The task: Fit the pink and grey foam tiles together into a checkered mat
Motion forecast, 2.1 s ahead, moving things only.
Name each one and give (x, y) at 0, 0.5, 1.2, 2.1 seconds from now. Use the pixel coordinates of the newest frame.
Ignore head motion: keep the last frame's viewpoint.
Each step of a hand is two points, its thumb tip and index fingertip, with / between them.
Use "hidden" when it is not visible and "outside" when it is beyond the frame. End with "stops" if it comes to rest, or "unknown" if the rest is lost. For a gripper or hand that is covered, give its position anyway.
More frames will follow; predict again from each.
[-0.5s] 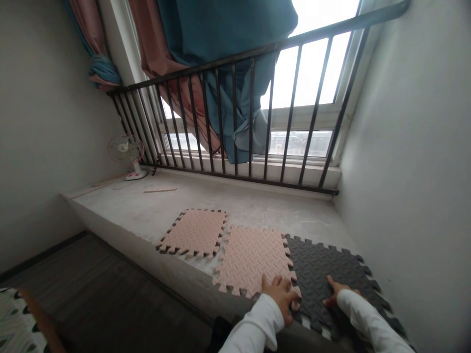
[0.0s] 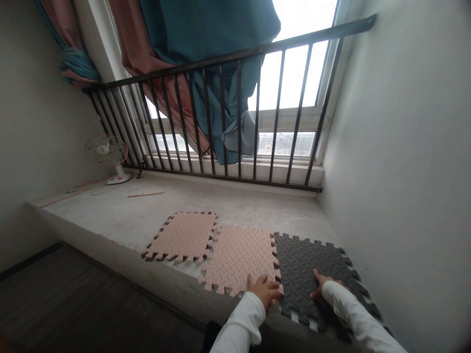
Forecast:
left hand: (276, 304)/(284, 300) (268, 301)/(276, 298) (276, 309)/(281, 291) (277, 254)/(273, 244)

